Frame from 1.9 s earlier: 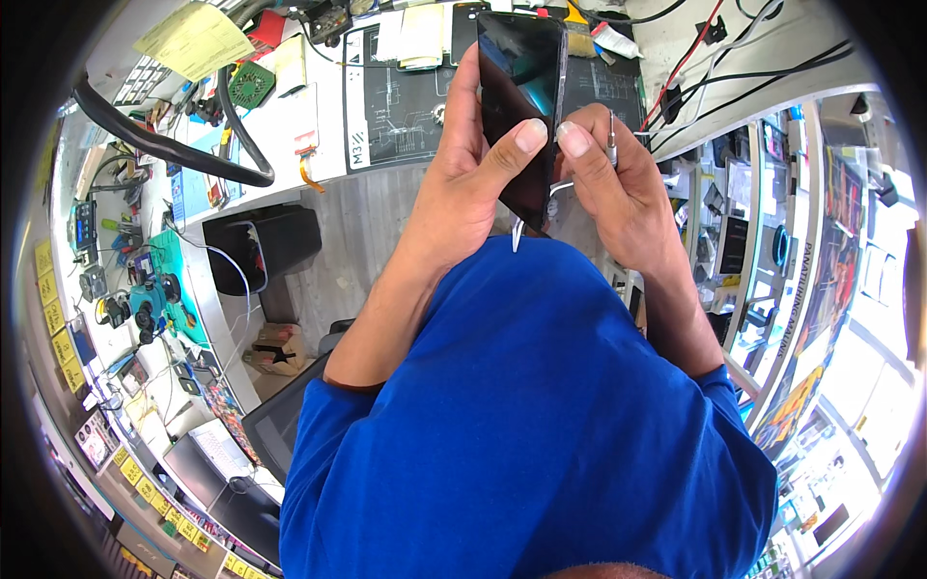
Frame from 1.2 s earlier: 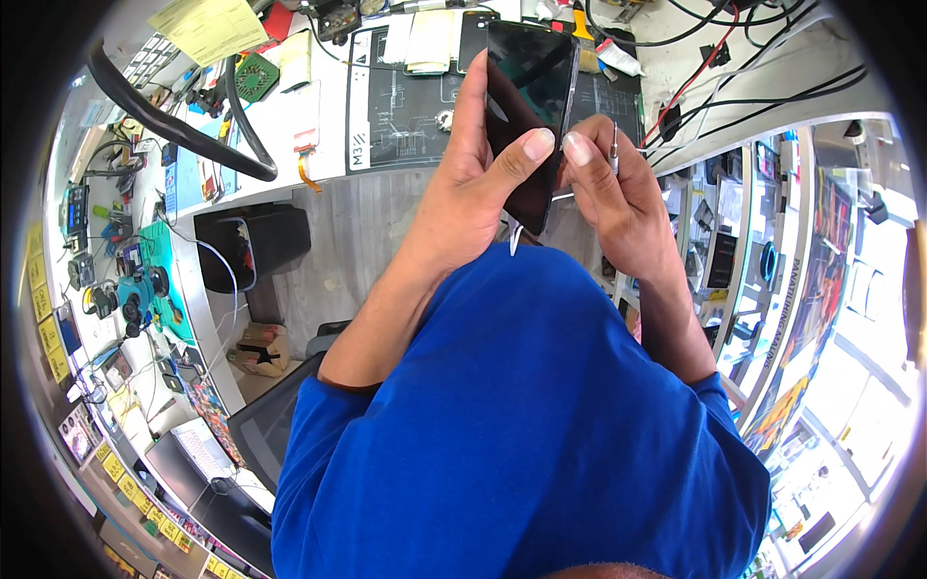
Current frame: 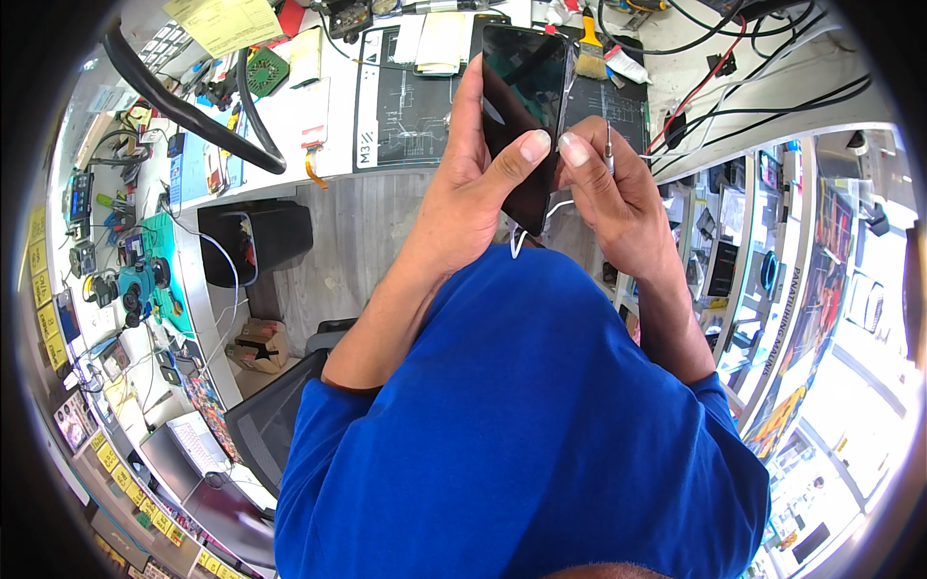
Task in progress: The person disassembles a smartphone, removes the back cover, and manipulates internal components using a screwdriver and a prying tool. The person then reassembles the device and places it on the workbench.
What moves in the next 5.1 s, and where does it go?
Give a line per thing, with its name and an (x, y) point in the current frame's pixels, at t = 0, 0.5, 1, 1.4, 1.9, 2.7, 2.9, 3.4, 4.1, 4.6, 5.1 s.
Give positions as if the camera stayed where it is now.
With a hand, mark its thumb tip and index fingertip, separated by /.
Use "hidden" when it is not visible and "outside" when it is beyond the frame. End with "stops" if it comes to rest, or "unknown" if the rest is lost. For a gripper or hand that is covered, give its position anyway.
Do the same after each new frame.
black Infinix smartphone: (524, 123) (509, 123) (468, 122) (427, 121) (422, 120) (458, 112) (475, 113) (458, 117) (431, 125) (443, 117) (447, 107)
small silver screwdriver: (608, 151) (595, 148) (557, 138) (535, 128) (552, 124) (576, 119) (579, 107) (552, 82) (598, 267) hidden hidden
white charging cable: (517, 248) (506, 250) (478, 251) (479, 241) (469, 239) (499, 199) (487, 220) (520, 202) (518, 185) (540, 185) (522, 198)
left hand: (548, 138)/(480, 65) (530, 135)/(465, 67) (484, 132)/(427, 66) (431, 128)/(400, 68) (428, 129)/(391, 64) (472, 121)/(412, 60) (464, 118)/(434, 73) (431, 118)/(454, 109) (408, 136)/(421, 126) (425, 123)/(436, 116) (426, 103)/(445, 106)
right hand: (569, 143)/(557, 162) (555, 142)/(544, 162) (514, 135)/(508, 157) (484, 126)/(475, 150) (465, 134)/(461, 130) (515, 114)/(502, 114) (527, 103)/(514, 107) (529, 81)/(513, 81) (616, 238)/(592, 221) (558, 376)/(551, 380) (510, 401)/(508, 421)

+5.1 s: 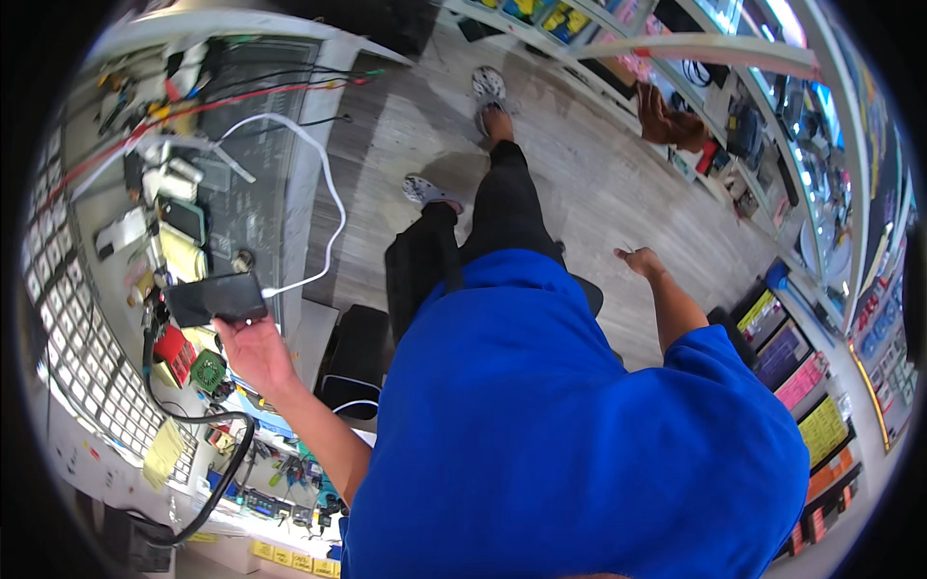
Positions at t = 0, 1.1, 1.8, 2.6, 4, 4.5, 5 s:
black Infinix smartphone: (217, 300) (237, 281) (222, 297) (260, 321) (272, 331) (263, 317) (256, 306)
small silver screwdriver: hidden hidden hidden hidden (383, 249) (244, 241) (242, 233)
white charging cable: (336, 195) (330, 214) (286, 239) (326, 276) (336, 257) (315, 274) (306, 254)
small round metal screw holder: hidden (245, 258) (245, 258) (245, 258) (245, 258) (245, 258) (232, 230)
left hand: (212, 324)/(215, 304) (234, 301)/(236, 288) (223, 319)/(219, 297) (268, 341)/(257, 321) (271, 342)/(264, 335) (265, 328)/(257, 318) (254, 318)/(241, 303)
right hand: (611, 250)/(632, 261) (572, 251)/(571, 256) (505, 162)/(510, 167) (409, 196)/(416, 182) (376, 271)/(380, 252) (257, 263)/(232, 239) (241, 239)/(224, 216)

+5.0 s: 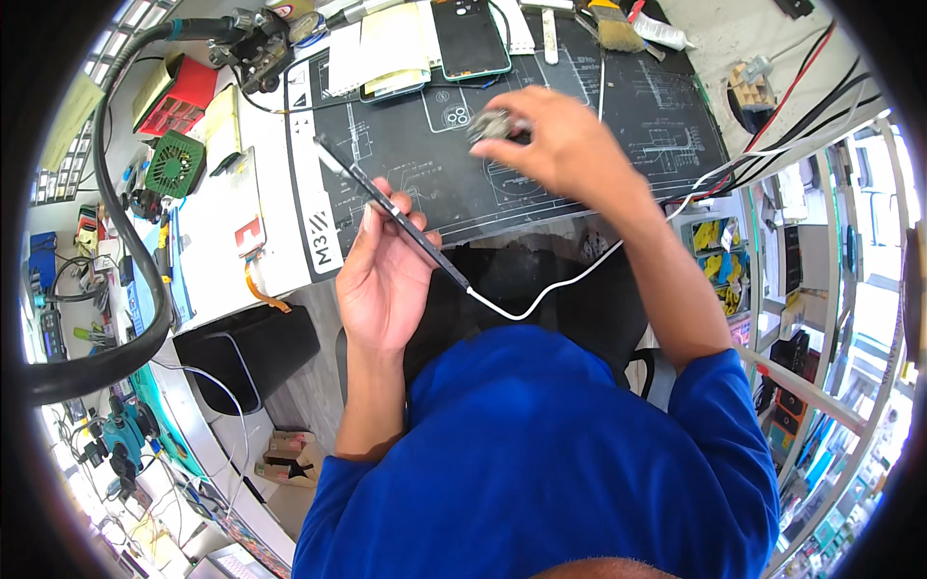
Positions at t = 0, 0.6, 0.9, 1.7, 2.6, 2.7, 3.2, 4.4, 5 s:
black Infinix smartphone: (394, 214) (484, 169) (503, 173) (514, 209) (498, 168) (501, 164) (500, 165) (526, 161) (519, 163)
small silver screwdriver: (525, 150) (594, 155) (629, 160) (603, 132) (692, 164) (649, 171) (655, 172) (728, 254) (685, 257)
white charging cable: (579, 278) (545, 295) (552, 331) (582, 395) (530, 292) (527, 284) (511, 262) (600, 243) (600, 243)
small round metal screw holder: (492, 126) (562, 93) stops
left hand: (365, 219)/(384, 181) (449, 163)/(477, 137) (475, 172)/(500, 155) (463, 181)/(540, 183) (508, 160)/(512, 131) (511, 156)/(517, 129) (502, 160)/(514, 124) (528, 203)/(522, 143) (525, 195)/(523, 160)
right hand: (486, 147)/(499, 108) (568, 95)/(595, 69) (567, 147)/(548, 143) (544, 148)/(552, 157) (634, 152)/(613, 131) (598, 171)/(589, 153) (607, 166)/(597, 149) (694, 229)/(660, 213) (661, 254)/(654, 217)

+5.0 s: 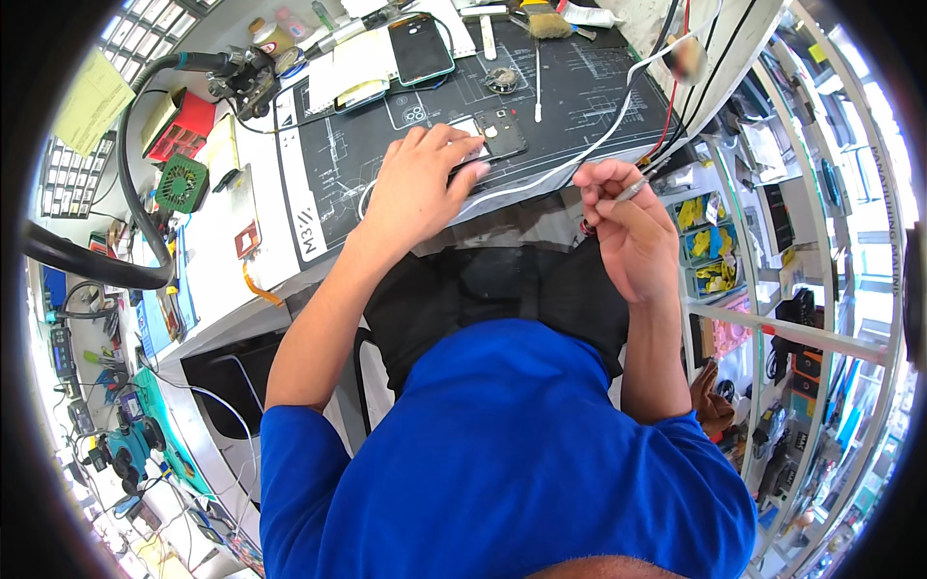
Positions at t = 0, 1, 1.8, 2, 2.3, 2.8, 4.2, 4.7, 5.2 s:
small silver screwdriver: (632, 190) (592, 244) (596, 236) (595, 235) (593, 183) (454, 77) (349, 116) (395, 127) (400, 130)
left hand: (479, 171)/(474, 143) (486, 69)/(463, 72) (480, 65)/(466, 56) (476, 46)/(461, 44) (461, 88)/(449, 93) (404, 106)/(417, 90) (367, 126)/(369, 117) (394, 142)/(399, 135) (387, 147)/(398, 139)
right hand: (606, 191)/(592, 160) (574, 250)/(557, 240) (578, 240)/(561, 229) (581, 234)/(558, 231) (591, 191)/(562, 200) (515, 74)/(456, 57) (383, 75)/(399, 66) (410, 110)/(409, 104) (407, 116)/(411, 105)

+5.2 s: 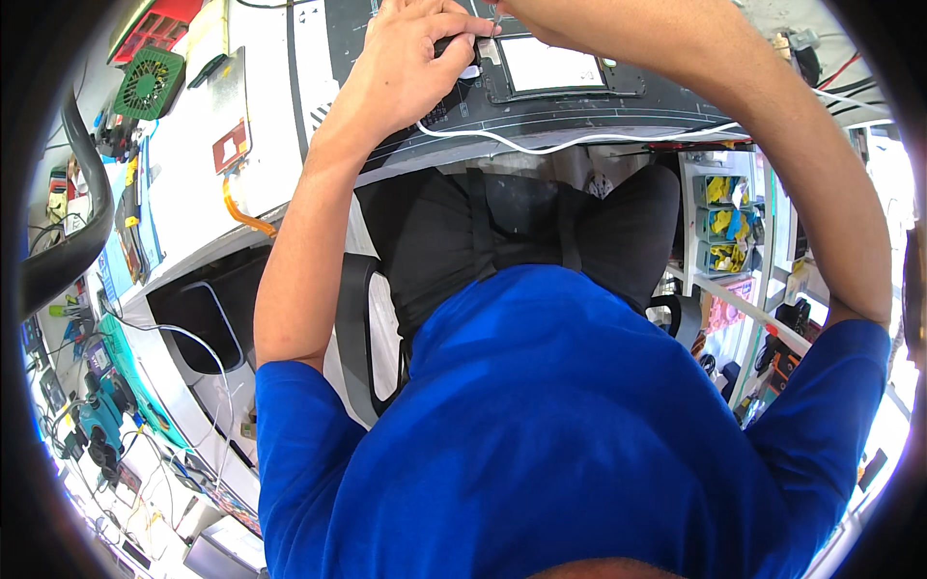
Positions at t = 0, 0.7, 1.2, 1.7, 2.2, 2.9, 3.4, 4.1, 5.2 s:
small silver screwdriver: (498, 17) hidden hidden hidden (489, 28) outside (741, 155) (701, 36) outside
left hand: (465, 35)/(479, 30) (500, 103)/(465, 36) (507, 99)/(473, 33) (506, 101)/(474, 33) (503, 103)/(468, 34) (569, 1)/outside outside outside/(572, 7) outside
right hand: (517, 3)/outside (494, 23)/(497, 9) (487, 9)/outside (504, 7)/outside (503, 5)/outside (776, 21)/(763, 14) (747, 169)/(742, 160) (728, 66)/(717, 38) outside

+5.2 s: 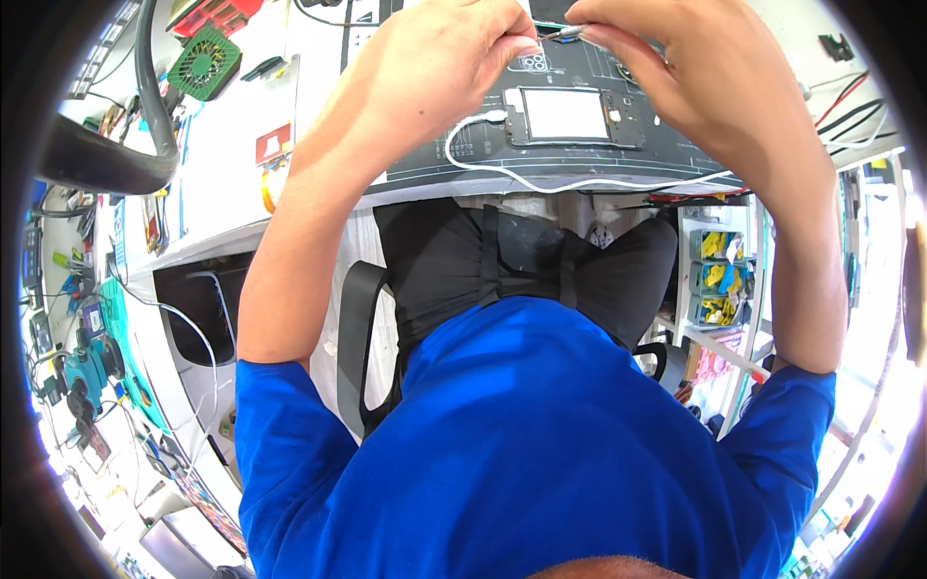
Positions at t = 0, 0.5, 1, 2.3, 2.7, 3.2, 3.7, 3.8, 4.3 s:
black Infinix smartphone: (572, 116) (572, 116) (572, 116) (572, 116) (572, 116) (554, 115) (571, 117) (571, 117) (591, 117)
small silver screwdriver: (568, 30) hidden hidden (513, 72) (520, 72) (491, 75) hidden hidden hidden
left hand: (530, 38)/(512, 33) (503, 58)/(499, 49) (492, 62)/(498, 54) (492, 81)/(504, 77) (504, 111)/(490, 71) (519, 153)/(487, 88) (520, 152)/(487, 85) (521, 152)/(488, 85) (546, 92)/(542, 72)
right hand: (618, 33)/(608, 19) (590, 44)/(586, 32) (520, 69)/(520, 53) (531, 60)/(538, 49) (519, 59)/(532, 45) (517, 61)/(519, 47) (520, 66)/(521, 50) (525, 68)/(523, 52) (710, 23)/(709, 25)

